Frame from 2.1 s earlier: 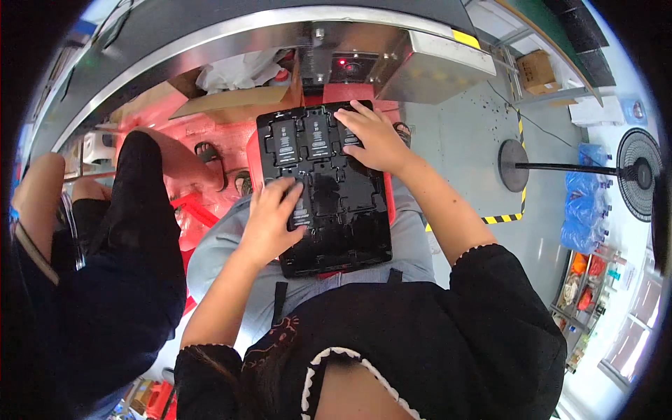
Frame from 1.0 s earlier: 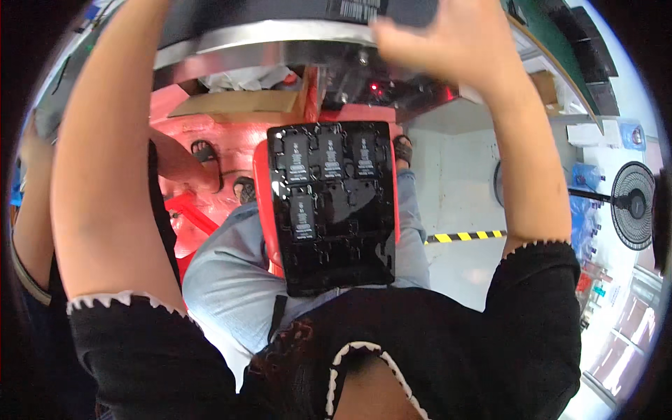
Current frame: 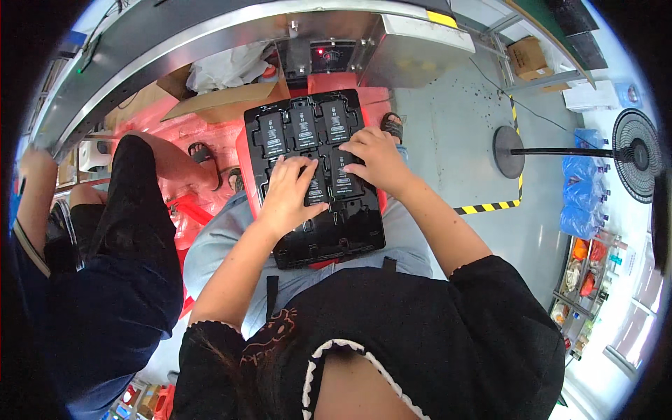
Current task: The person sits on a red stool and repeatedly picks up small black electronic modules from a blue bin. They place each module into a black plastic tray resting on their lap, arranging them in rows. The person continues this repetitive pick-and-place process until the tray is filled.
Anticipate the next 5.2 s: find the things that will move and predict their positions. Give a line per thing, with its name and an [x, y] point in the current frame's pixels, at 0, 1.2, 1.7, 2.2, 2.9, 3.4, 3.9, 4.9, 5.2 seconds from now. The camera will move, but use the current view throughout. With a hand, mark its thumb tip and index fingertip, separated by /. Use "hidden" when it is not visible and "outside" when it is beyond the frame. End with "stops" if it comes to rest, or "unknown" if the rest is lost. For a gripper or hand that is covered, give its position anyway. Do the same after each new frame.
black battery module: hidden outside [318, 209] [324, 236] stops
black battery module: hidden outside hidden hidden [296, 238] stops
left hand: [320, 207]/[317, 160] outside unknown
right hand: [348, 172]/[341, 150] outside [332, 231]/[302, 185] [337, 250]/[317, 223] [326, 37]/[328, 13] outside unknown

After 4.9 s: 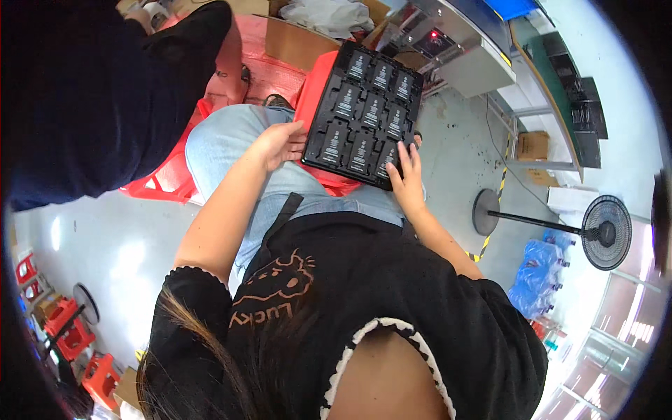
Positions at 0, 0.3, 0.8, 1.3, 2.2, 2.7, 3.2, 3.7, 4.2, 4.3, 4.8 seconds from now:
black plastic tray: [364, 115] [366, 116] [372, 114] [362, 110] [391, 145] hidden hidden hidden hidden hidden hidden
black plastic tray: hidden hidden outside outside [379, 37] [367, 117] [364, 117] [364, 119] [371, 112] [382, 106] [394, 93]
black battery module: hidden hidden hidden hidden outside outside outside hidden hidden hidden [499, 13]
left hand: [302, 120]/[310, 132] [290, 121]/[298, 130] [333, 141]/[336, 143] [328, 139]/[329, 132] [297, 22]/[307, 27] [308, 96]/[302, 97] [314, 99]/[306, 95] [312, 103]/[309, 105] [314, 104]/[311, 102] [313, 97]/[310, 94] outside
right hand: [389, 166]/[401, 145] [411, 155]/[405, 162] [422, 163]/[416, 167] [435, 134]/[450, 122] [356, 148]/[337, 138] [395, 131]/[400, 135] [394, 132]/[398, 131] [395, 133]/[397, 140] [398, 132]/[406, 145] [414, 117]/[421, 124] [499, 26]/[502, 10]

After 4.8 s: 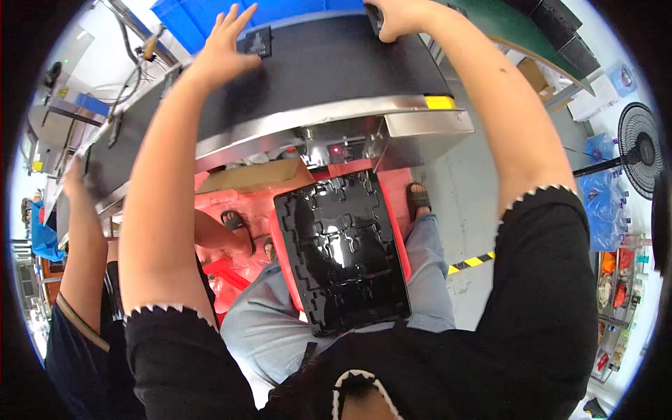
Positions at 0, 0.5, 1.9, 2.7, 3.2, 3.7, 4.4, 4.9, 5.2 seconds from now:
black battery module: [375, 18] [335, 209] [330, 211] stops
black battery module: [255, 43] hidden [301, 221] stops
black battery module: [171, 79] hidden [345, 222] [361, 196] [359, 202] stops
black battery module: hidden hidden hidden [360, 30] [414, 32] [347, 256] stops
black battery module: hidden hidden [154, 108] [154, 108] [275, 40] [291, 144] [315, 261] [316, 262] [315, 267]
black battery module: hidden hidden [114, 150] [114, 150] [114, 150] [114, 150] [114, 150] [114, 150] [405, 23]
left hand: [258, 52]/[258, 10] [314, 55]/[295, 12] [296, 233]/[303, 208] [367, 233]/[363, 209] [264, 41]/[254, 5] unknown
right hand: [393, 35]/[377, 3] [344, 231]/[322, 193] [356, 230]/[316, 186] [359, 29]/outside [401, 10]/outside [346, 241]/[334, 232] [359, 208]/[348, 183] [389, 20]/outside [407, 37]/[390, 6]

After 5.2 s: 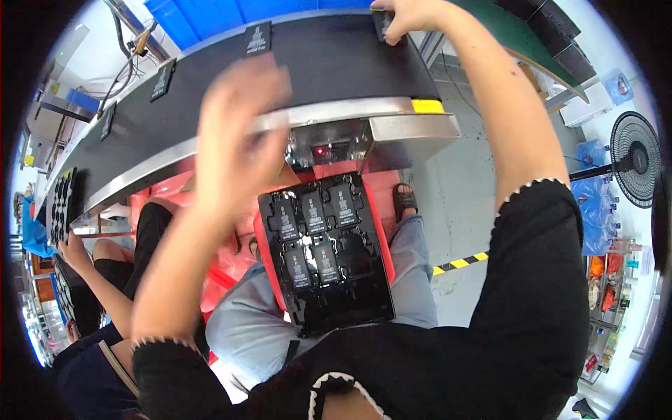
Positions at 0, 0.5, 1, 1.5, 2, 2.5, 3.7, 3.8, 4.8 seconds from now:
black plastic tray: [62, 207] [62, 207] [62, 207] [62, 207] [62, 207] [62, 207] [271, 263] [271, 270] [323, 263]
black battery module: [384, 24] [349, 252] [350, 256] [350, 256] [350, 256] [350, 256] hidden hidden hidden
black battery module: [257, 39] [280, 225] [303, 314] [306, 314] [310, 317] [310, 317] hidden hidden hidden
black battery module: [163, 80] [225, 50] [274, 35] [311, 28] [360, 190] [365, 295] hidden hidden hidden
black battery module: [108, 120] [108, 120] [108, 120] [108, 120] [221, 197] [336, 260] hidden hidden hidden
left hand: [275, 138]/[281, 103] [307, 55]/[283, 6] [314, 328]/[310, 301] [321, 324]/[314, 299] [240, 59]/[228, 13] [332, 268]/[331, 207] [223, 306]/[232, 288] [214, 304]/[222, 292] [277, 259]/[274, 264]
right hand: [386, 38]/[370, 6] [360, 269]/[333, 230] [358, 207]/[345, 177] [327, 39]/[311, 7] [379, 215]/[340, 152] [373, 295]/[353, 280] [305, 369]/[282, 355] [306, 378]/[283, 366] [355, 258]/[381, 252]

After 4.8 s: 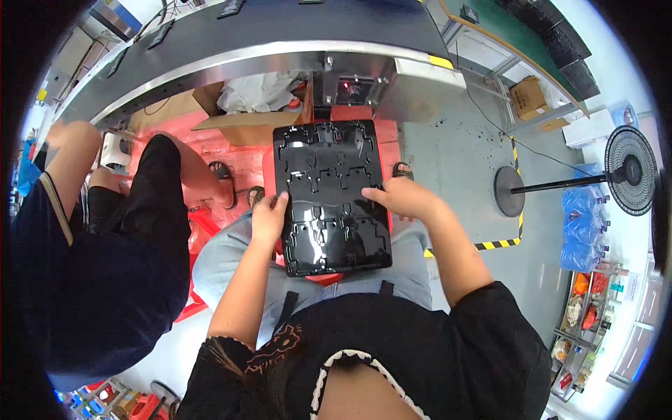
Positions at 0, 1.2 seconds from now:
black battery module: [311, 2] [325, 156]
black battery module: [231, 7] [334, 26]
left hand: [285, 193]/[279, 201] [341, 33]/outside
right hand: [364, 197]/[389, 202] [331, 167]/[321, 131]

